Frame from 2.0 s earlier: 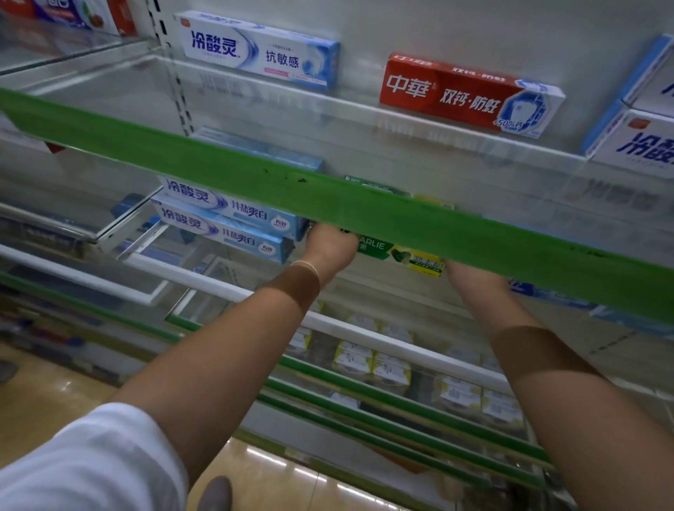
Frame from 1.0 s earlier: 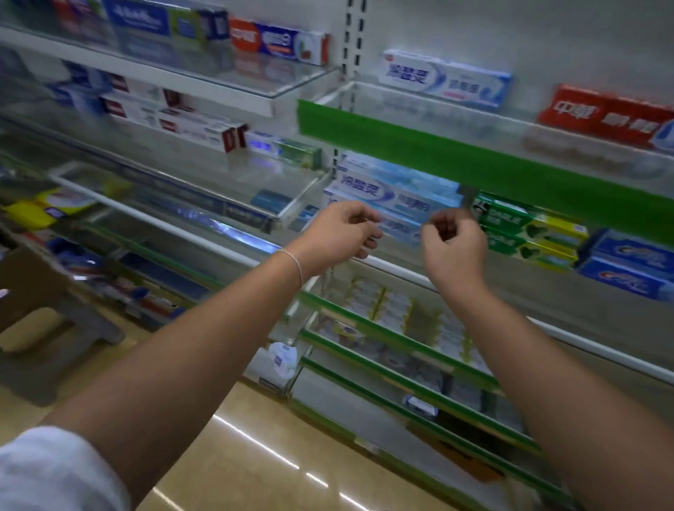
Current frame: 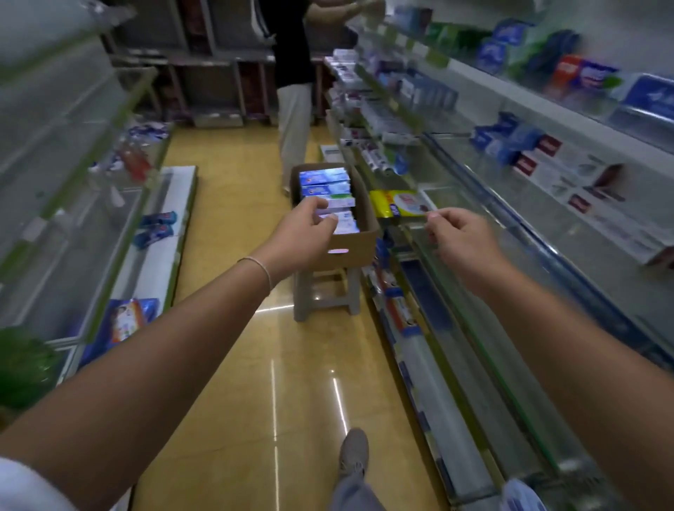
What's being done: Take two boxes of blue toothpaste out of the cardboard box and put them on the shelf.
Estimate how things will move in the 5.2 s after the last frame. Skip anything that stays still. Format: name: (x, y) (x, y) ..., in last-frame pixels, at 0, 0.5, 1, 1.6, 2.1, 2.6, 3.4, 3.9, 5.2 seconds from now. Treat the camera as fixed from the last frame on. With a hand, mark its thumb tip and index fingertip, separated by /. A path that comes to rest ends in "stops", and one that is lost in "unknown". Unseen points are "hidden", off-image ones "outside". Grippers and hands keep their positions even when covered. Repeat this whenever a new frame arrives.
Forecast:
left hand: (335, 212)/(332, 205) (319, 148)/(313, 146) (313, 146)/(308, 145) (302, 145)/(300, 147) (306, 158)/(303, 161) (312, 171)/(308, 170) (310, 181)/(303, 182) (308, 174)/(305, 180) (309, 172)/(306, 177)
right hand: (430, 213)/(421, 228) (382, 148)/(377, 155) (366, 149)/(362, 153) (345, 152)/(343, 151) (345, 164)/(343, 161) (347, 172)/(347, 171) (345, 184)/(349, 184) (344, 177)/(346, 181) (341, 172)/(345, 176)

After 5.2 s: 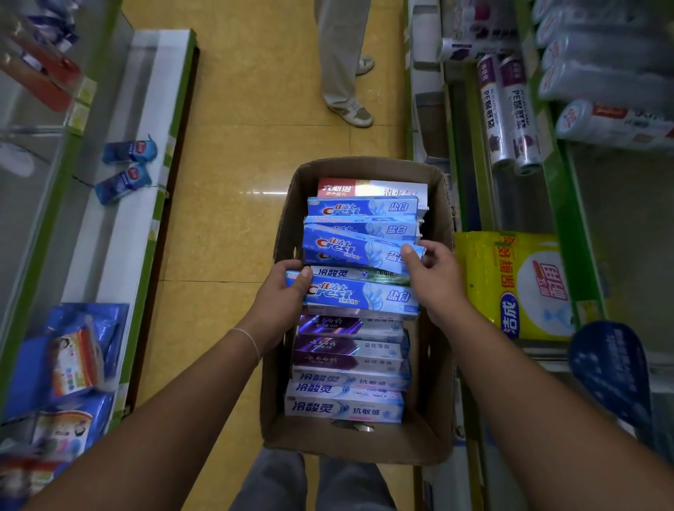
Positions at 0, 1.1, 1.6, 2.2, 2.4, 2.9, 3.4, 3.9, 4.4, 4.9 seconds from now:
blue Crest toothpaste box: (355, 294) (386, 377) outside hidden hidden hidden hidden hidden hidden hidden
blue Crest toothpaste box: (361, 251) (407, 355) hidden hidden hidden hidden hidden hidden hidden hidden
left hand: (309, 265)/(305, 261) (297, 299)/(316, 268) outside unknown
right hand: (402, 243)/(413, 242) (603, 403)/(539, 411) unknown

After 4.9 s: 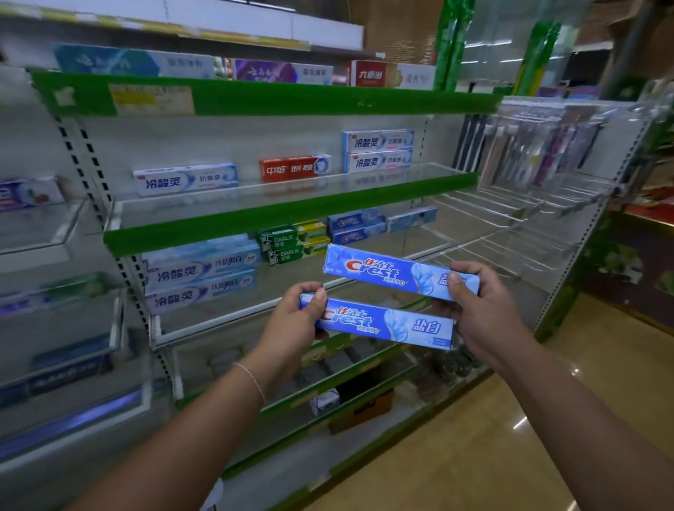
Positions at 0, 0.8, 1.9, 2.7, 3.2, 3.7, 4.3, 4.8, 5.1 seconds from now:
blue Crest toothpaste box: (377, 322) (343, 346) (396, 263) (370, 234) stops
blue Crest toothpaste box: (400, 273) (355, 307) (407, 238) (364, 204) hidden hidden (366, 222) stops
left hand: (322, 289)/(327, 288) (290, 313)/(295, 312) (361, 248)/(361, 250) (344, 235)/(350, 238) (346, 237)/(338, 237) (351, 239)/(343, 252) (350, 238)/(340, 237) stops
right hand: (449, 275)/(448, 269) (405, 304)/(406, 302) (428, 241)/(424, 233) (399, 213)/(395, 217) unknown

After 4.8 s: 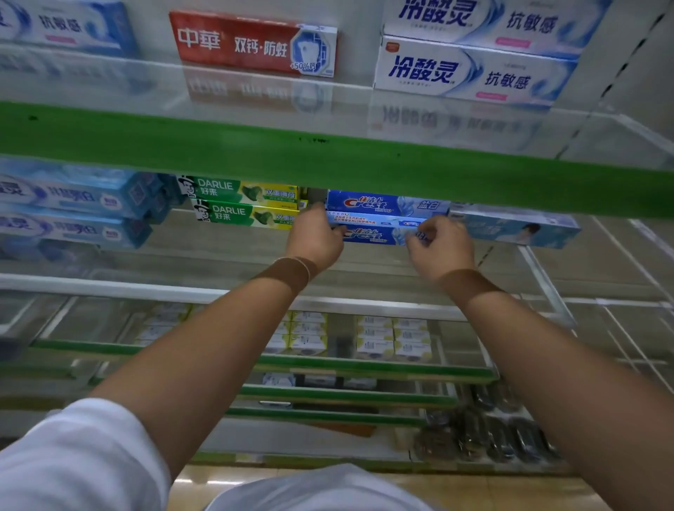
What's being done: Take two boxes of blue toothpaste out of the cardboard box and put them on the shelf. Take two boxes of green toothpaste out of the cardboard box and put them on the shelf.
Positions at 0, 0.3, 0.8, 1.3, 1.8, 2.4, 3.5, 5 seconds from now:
left hand: (340, 225)/(330, 217) (334, 225)/(330, 213) (316, 246)/(310, 218) (183, 344)/(181, 315) unknown
right hand: (409, 232)/(418, 229) (412, 244)/(419, 239) (401, 275)/(412, 262) (325, 314)/(330, 298) outside unknown

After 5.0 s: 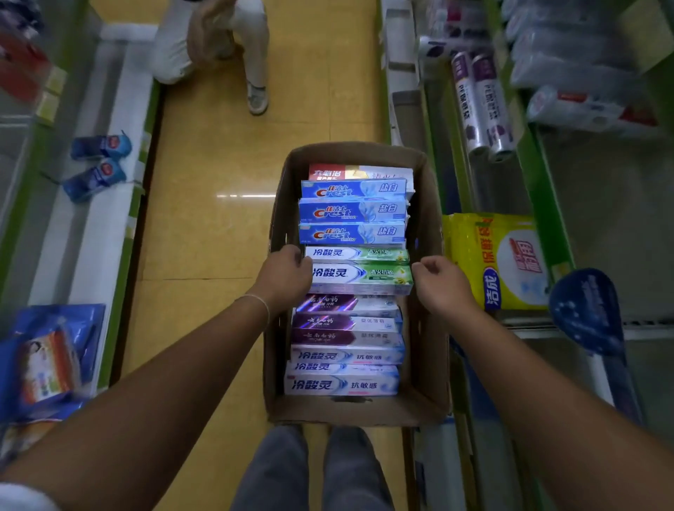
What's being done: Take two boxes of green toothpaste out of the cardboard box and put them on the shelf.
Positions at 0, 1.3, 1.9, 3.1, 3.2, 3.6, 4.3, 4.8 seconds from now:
green and white toothpaste box: (359, 276) (349, 292) (355, 305) outside outside hidden hidden hidden
green and white toothpaste box: (357, 254) (354, 259) (366, 270) hidden hidden hidden hidden hidden
left hand: (311, 252)/(304, 255) (313, 288)/(312, 283) (304, 288)/(311, 281) outside outside unknown
right hand: (415, 260)/(420, 259) (384, 258)/(402, 246) (403, 259)/(402, 261) unknown

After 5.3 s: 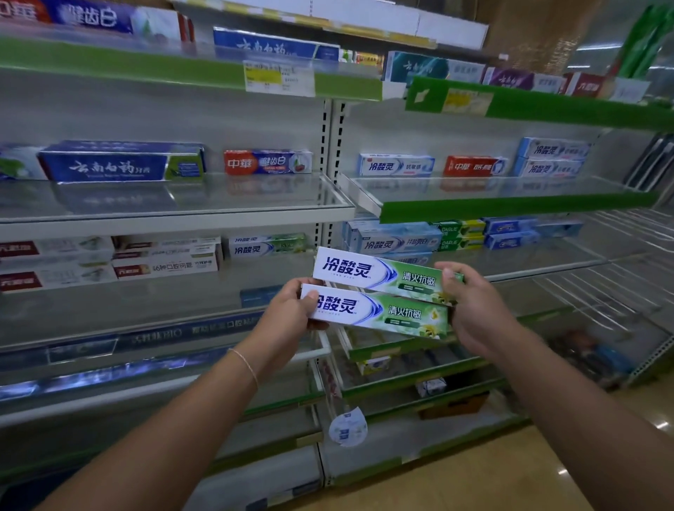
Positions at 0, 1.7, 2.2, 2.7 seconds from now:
green and white toothpaste box: (375, 312) (275, 266) (273, 260) (277, 256)
green and white toothpaste box: (384, 276) hidden hidden (274, 243)
left hand: (310, 293)/(322, 288) (235, 264)/(237, 258) (233, 260)/(235, 255) (244, 258)/(246, 248)

